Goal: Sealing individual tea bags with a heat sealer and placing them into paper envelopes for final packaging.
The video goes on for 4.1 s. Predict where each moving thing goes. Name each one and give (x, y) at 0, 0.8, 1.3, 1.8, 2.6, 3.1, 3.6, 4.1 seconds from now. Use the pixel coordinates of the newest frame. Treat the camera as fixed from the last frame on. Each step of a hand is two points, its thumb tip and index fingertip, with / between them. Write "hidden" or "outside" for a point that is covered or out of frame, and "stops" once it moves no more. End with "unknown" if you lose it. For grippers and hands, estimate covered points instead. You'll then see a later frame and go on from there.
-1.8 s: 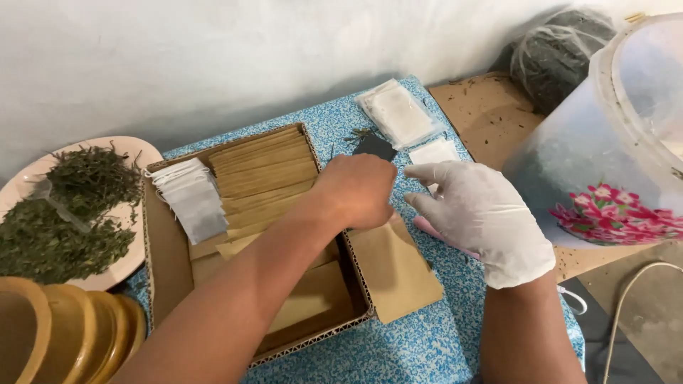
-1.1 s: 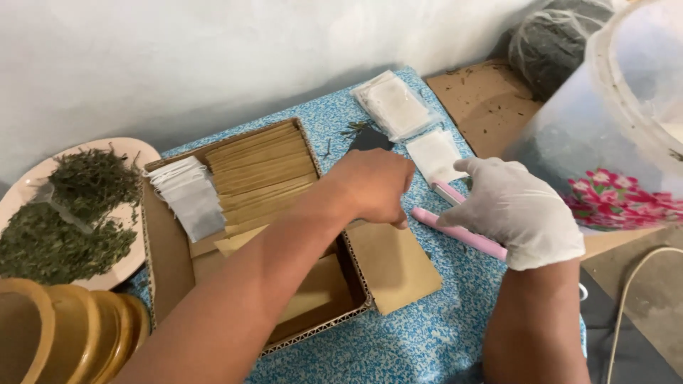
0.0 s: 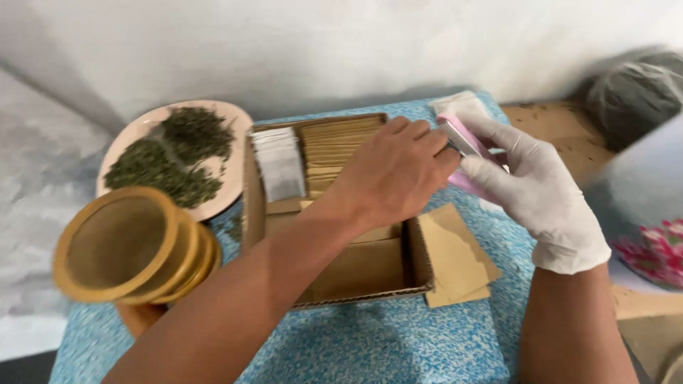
pink handheld heat sealer: (470, 162) (332, 146) (334, 155) (332, 153) (331, 153) (335, 158) (331, 184) (341, 183)
white tea bag: (283, 175) (283, 175) (283, 175) (283, 175) (283, 166) (280, 185) (281, 206) (285, 198)
left hand: (448, 167)/(438, 171) (279, 154)/(268, 128) (257, 154)/(270, 150) (262, 155)/(271, 155) (264, 151)/(272, 152) (272, 183)/(273, 149) (287, 190)/(255, 165) (325, 213)/(289, 163)
right hand: (459, 162)/(451, 116) (347, 163)/(339, 115) (342, 171)/(333, 126) (342, 173)/(334, 127) (342, 171)/(333, 125) (354, 178)/(341, 127) (348, 194)/(332, 160) (362, 193)/(347, 155)

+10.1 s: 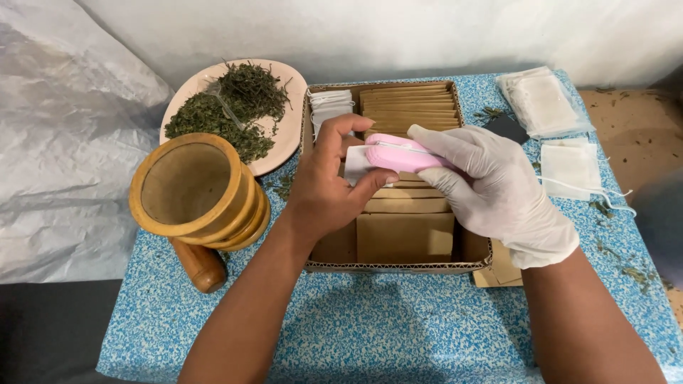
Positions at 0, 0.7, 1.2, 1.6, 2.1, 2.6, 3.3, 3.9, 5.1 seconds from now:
white tea bag: (363, 165) (387, 177) (388, 178) (383, 177) (391, 184) (384, 182) (391, 182) stops
left hand: (394, 178)/(369, 126) (395, 187)/(381, 129) (396, 186)/(382, 132) (404, 193)/(384, 138) (390, 172)/(384, 152) (384, 165)/(377, 153) (388, 167)/(379, 152) (387, 171)/(376, 152) (391, 170)/(382, 150)
right hand: (425, 170)/(414, 131) (434, 171)/(420, 129) (434, 169)/(420, 135) (432, 170)/(417, 137) (426, 174)/(412, 140) (424, 166)/(415, 144) stops

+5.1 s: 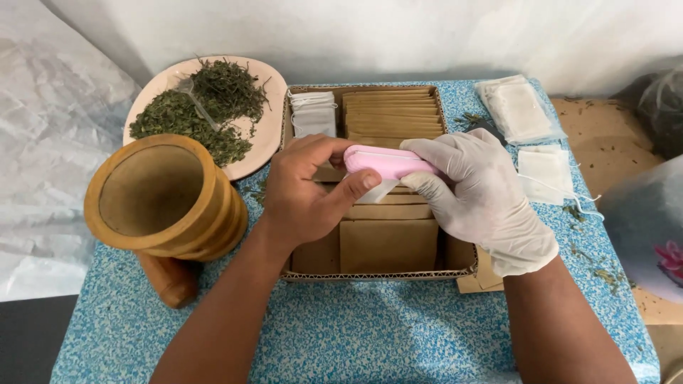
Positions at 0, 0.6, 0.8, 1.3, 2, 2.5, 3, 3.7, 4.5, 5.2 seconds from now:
white tea bag: (378, 189) (377, 190) (377, 190) (374, 192) (361, 183) (362, 178) (369, 179) (372, 193) stops
left hand: (375, 176)/(365, 155) (375, 177)/(364, 160) (373, 177)/(362, 160) (373, 173)/(361, 165) (379, 192)/(365, 138) (362, 166)/(351, 127) (369, 172)/(358, 134) (374, 180)/(360, 163) (374, 180)/(360, 169) (378, 181)/(367, 168)
right hand: (407, 174)/(402, 152) (405, 173)/(400, 153) (407, 171)/(400, 155) (404, 175)/(397, 153) (409, 170)/(400, 149) (397, 178)/(395, 144) (397, 177)/(397, 142) (389, 186)/(390, 157) (390, 187)/(392, 158) (398, 176)/(398, 163)

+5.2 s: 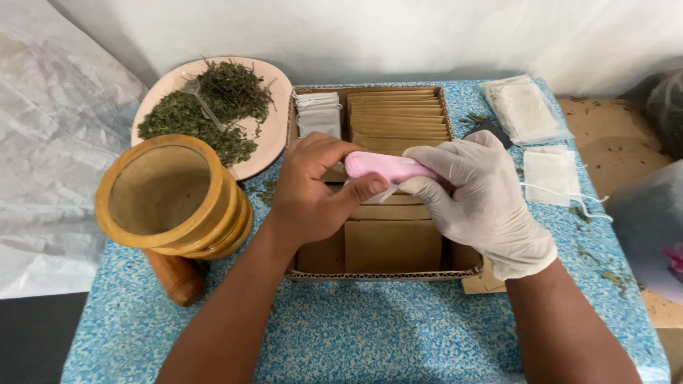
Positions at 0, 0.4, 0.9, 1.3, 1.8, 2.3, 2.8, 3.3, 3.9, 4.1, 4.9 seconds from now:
left hand: (383, 182)/(372, 169) (383, 181)/(371, 169) (382, 182)/(372, 165) (382, 183)/(370, 165) (383, 182)/(372, 166) (382, 183)/(370, 170) (381, 183)/(372, 167) (381, 183)/(370, 167) (382, 184)/(368, 169) (381, 188)/(368, 166) (381, 186)/(372, 148)

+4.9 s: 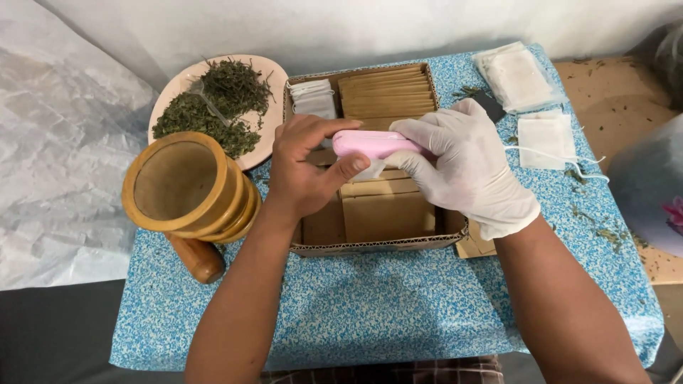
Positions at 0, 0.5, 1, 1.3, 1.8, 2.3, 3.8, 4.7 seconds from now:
pink handheld heat sealer: (380, 144) (379, 143) (380, 142) (381, 142) (380, 143) (380, 143) (399, 129) (399, 135)
white tea bag: (368, 170) (372, 168) (373, 167) (373, 167) (373, 167) (372, 167) (377, 154) (382, 159)
right hand: (387, 154)/(393, 131) (389, 151)/(390, 134) (390, 152)/(390, 134) (392, 150)/(391, 135) (394, 152)/(393, 132) (391, 153)/(393, 133) (409, 132)/(427, 156) (407, 137)/(415, 143)

